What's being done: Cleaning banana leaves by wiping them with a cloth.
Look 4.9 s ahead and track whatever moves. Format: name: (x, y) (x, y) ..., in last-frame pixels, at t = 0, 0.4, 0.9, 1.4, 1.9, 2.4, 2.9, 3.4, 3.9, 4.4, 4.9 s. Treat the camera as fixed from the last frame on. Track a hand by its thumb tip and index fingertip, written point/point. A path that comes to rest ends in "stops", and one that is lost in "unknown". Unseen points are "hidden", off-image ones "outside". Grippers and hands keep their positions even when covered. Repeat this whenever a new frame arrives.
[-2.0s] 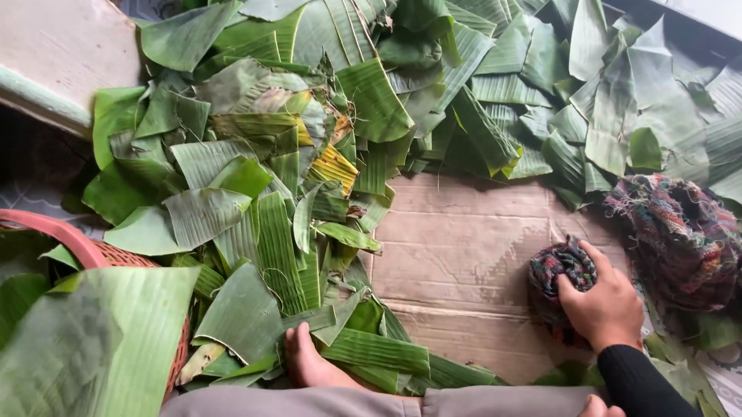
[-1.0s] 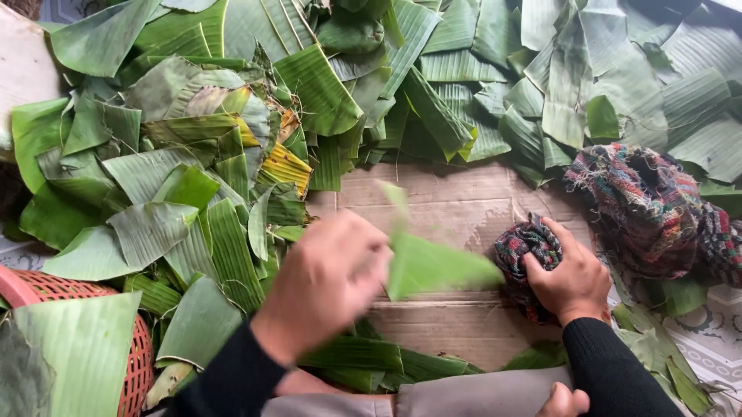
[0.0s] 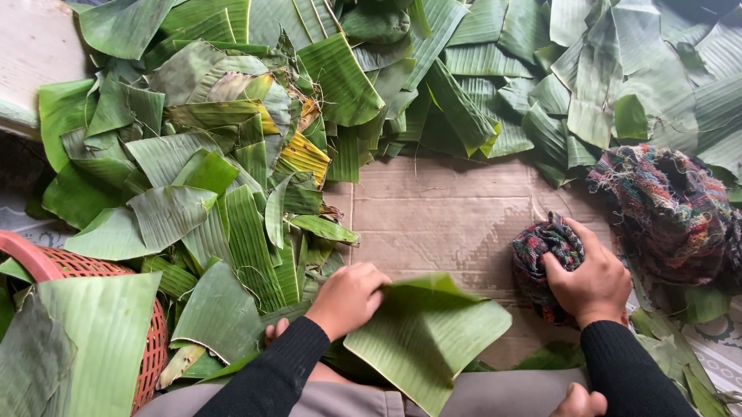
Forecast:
creased square banana leaf piece: (427, 330) (390, 246) (403, 245) (399, 243) (410, 237) (394, 224) (416, 246) (426, 253) (426, 250) (426, 244) (424, 236)
left hand: (379, 289)/(384, 282) (345, 249)/(338, 252) (355, 251)/(344, 260) (336, 284)/(324, 278) (353, 293)/(349, 300) (318, 258)/(322, 257) (338, 259)/(340, 253) (350, 264)/(350, 259) (349, 262)/(345, 263) stops

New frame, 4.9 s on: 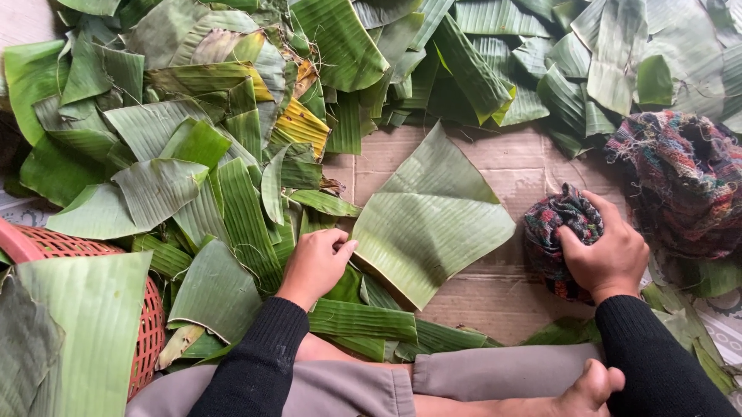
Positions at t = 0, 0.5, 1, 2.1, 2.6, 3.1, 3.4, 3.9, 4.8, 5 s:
creased square banana leaf piece: (431, 219) (434, 221) (430, 216) (420, 198) (413, 193) (412, 194) (418, 201) (419, 206) (457, 195) (416, 185)
left hand: (351, 244)/(348, 247) (352, 245)/(349, 248) (349, 244)/(349, 251) (350, 242)/(350, 253) (337, 228)/(347, 232) (331, 223)/(336, 226) (341, 230)/(341, 226) (343, 234)/(345, 237) (388, 254)/(386, 253) (341, 219)/(345, 216)

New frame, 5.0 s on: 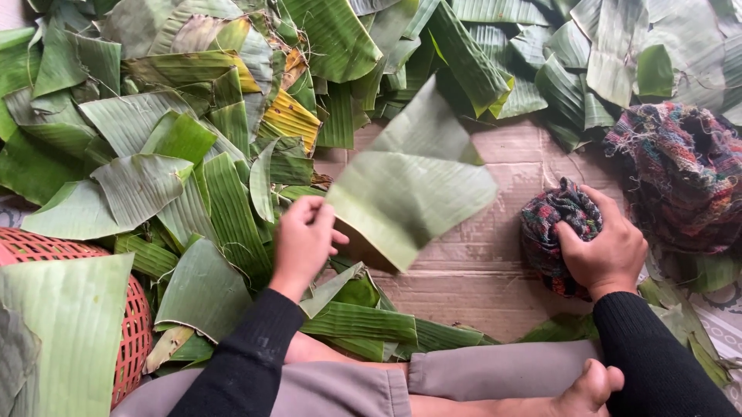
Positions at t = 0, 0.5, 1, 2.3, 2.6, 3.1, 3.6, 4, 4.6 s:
creased square banana leaf piece: (412, 180) (401, 184) (418, 204) (434, 216) (434, 217) (427, 207) (429, 207) (421, 200) (422, 192)
left hand: (334, 215)/(338, 211) (318, 200)/(321, 195) (346, 236)/(346, 220) (356, 251)/(354, 247) (358, 253)/(355, 249) (351, 243)/(352, 247) (361, 254)/(347, 258) (356, 254)/(347, 266) (365, 248)/(352, 261)

